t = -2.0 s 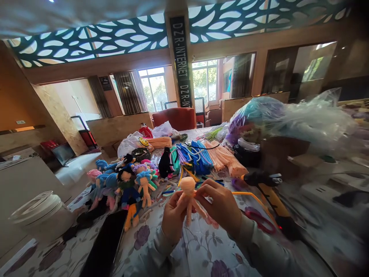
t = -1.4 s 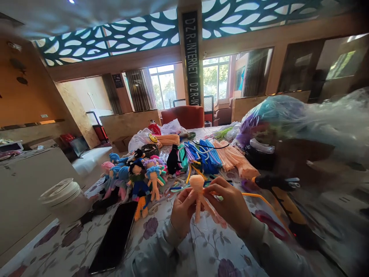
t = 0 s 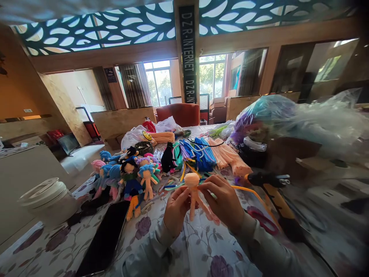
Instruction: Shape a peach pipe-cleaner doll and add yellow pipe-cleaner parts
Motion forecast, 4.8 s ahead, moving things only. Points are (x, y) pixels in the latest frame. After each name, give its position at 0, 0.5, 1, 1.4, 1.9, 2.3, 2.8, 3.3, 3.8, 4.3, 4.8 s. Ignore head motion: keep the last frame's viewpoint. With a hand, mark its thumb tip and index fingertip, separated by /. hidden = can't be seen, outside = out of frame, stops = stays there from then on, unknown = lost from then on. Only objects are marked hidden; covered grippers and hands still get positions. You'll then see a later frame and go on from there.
peach pipe-cleaner doll: (194, 194) (194, 194) (194, 194) (193, 195) (192, 194) (191, 193) (189, 191) (186, 189) (189, 191) (194, 197) (197, 198)
yellow pipe cleaner: (241, 189) (240, 188) (239, 188) (238, 188) (238, 195) (237, 196) (239, 196) (236, 193) (236, 200) (231, 190) (212, 170)
left hand: (189, 189)/(192, 190) (190, 190)/(193, 189) (192, 191)/(193, 189) (192, 190)/(193, 190) (191, 189)/(193, 189) (189, 189)/(192, 189) (187, 187)/(191, 188) (183, 186)/(184, 185) (186, 188)/(190, 188) (192, 195)/(193, 193) (194, 197)/(196, 194)

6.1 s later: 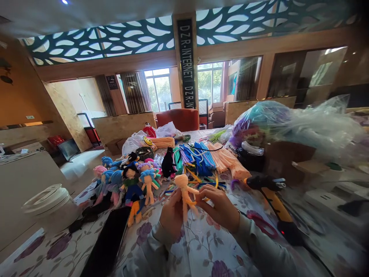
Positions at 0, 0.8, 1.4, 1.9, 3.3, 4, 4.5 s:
peach pipe-cleaner doll: (185, 195) (191, 198) (191, 197) (188, 197) (197, 213) stops
yellow pipe cleaner: (216, 179) (230, 183) (232, 196) (232, 201) (233, 206) (229, 209) (229, 209)
left hand: (182, 188)/(185, 192) (186, 191)/(188, 193) (190, 194)/(188, 192) (187, 193)/(182, 191) (189, 193)/(190, 194) stops

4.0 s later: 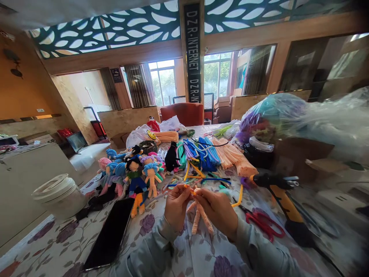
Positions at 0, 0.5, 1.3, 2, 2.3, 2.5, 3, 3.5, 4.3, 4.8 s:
yellow pipe cleaner: (234, 205) (233, 206) (235, 206) (190, 182) (186, 182) (186, 182) (185, 182) (185, 181) (172, 178) (180, 181)
left hand: (190, 188)/(188, 188) (193, 189)/(189, 191) (189, 186)/(189, 188) (165, 178)/(166, 176) (160, 177)/(162, 174) (159, 176)/(161, 174) (156, 175)/(157, 174) (154, 175)/(156, 173) (187, 185)/(189, 183) (189, 187)/(189, 190)
right hand: (198, 194)/(196, 199) (197, 194)/(195, 201) (198, 194)/(196, 196) (206, 185)/(204, 186) (206, 186)/(203, 188) (207, 186)/(201, 187) (209, 184)/(207, 191) (209, 184)/(208, 188) (199, 191)/(201, 199) (196, 197)/(196, 203)

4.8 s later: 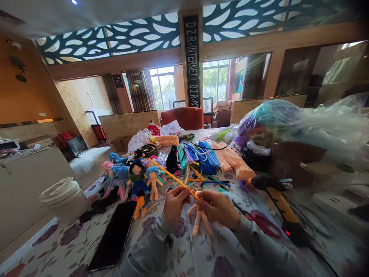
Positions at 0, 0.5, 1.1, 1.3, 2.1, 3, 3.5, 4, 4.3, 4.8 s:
peach pipe-cleaner doll: (200, 212) (200, 212) (200, 212) (200, 212) (200, 212) (200, 212) (200, 212) (200, 201) (191, 187) (187, 188)
yellow pipe cleaner: (182, 184) (190, 191) (191, 194) (192, 194) (189, 196) (210, 213) (224, 210) (220, 211) (220, 206) (210, 217)
left hand: (190, 189)/(190, 192) (195, 192)/(195, 197) (191, 189)/(191, 194) (193, 190)/(194, 193) (189, 188)/(189, 191) (214, 224)/(216, 227) (193, 196)/(192, 207) (198, 197)/(194, 203) (189, 187)/(187, 187) (185, 185)/(186, 183)
right hand: (197, 199)/(197, 205) (196, 203)/(199, 211) (198, 210)/(202, 216) (197, 210)/(203, 216) (197, 218)/(204, 226) (205, 187)/(198, 190) (208, 190)/(209, 196) (206, 194)/(207, 201) (209, 181)/(206, 184) (197, 202)/(194, 204)

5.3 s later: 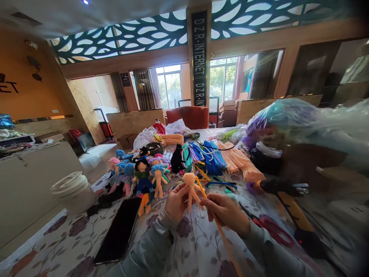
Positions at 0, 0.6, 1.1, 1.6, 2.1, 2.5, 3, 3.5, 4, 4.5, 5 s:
peach pipe-cleaner doll: (198, 192) (205, 198) (204, 200) (203, 201) (195, 194) (196, 193) (196, 191) (198, 189) stops
yellow pipe cleaner: (216, 219) (232, 219) (230, 219) (230, 218) (225, 220) (220, 224) (221, 229) (222, 232) (223, 234) stops
right hand: (201, 199)/(204, 209) (206, 194)/(207, 196) (206, 195)/(207, 198) (205, 195)/(208, 198) (209, 190)/(204, 194) (204, 199)/(202, 193) (203, 202)/(203, 206) (204, 204)/(202, 199) (203, 203)/(201, 203) (202, 204)/(201, 206) (203, 202)/(203, 208)

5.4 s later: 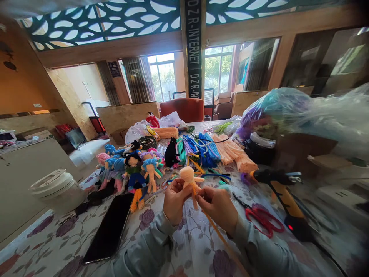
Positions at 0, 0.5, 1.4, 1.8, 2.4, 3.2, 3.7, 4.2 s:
peach pipe-cleaner doll: (192, 185) (192, 185) (192, 186) (193, 186) (193, 186) (190, 184) (189, 192) (188, 196)
yellow pipe cleaner: (214, 227) (215, 228) (219, 227) (221, 225) (222, 225) (221, 224) (219, 224) (233, 247)
left hand: (193, 185)/(187, 184) (192, 185)/(186, 182) (194, 186)/(187, 183) (193, 186)/(188, 182) (194, 186)/(189, 182) (189, 183)/(182, 181) (189, 189)/(188, 188) (180, 189)/(179, 188)
right hand: (196, 194)/(199, 204) (197, 194)/(197, 202) (196, 192)/(198, 201) (196, 192)/(198, 200) (197, 192)/(198, 199) (197, 195)/(199, 201) (195, 196)/(197, 201) (199, 211)/(202, 216)

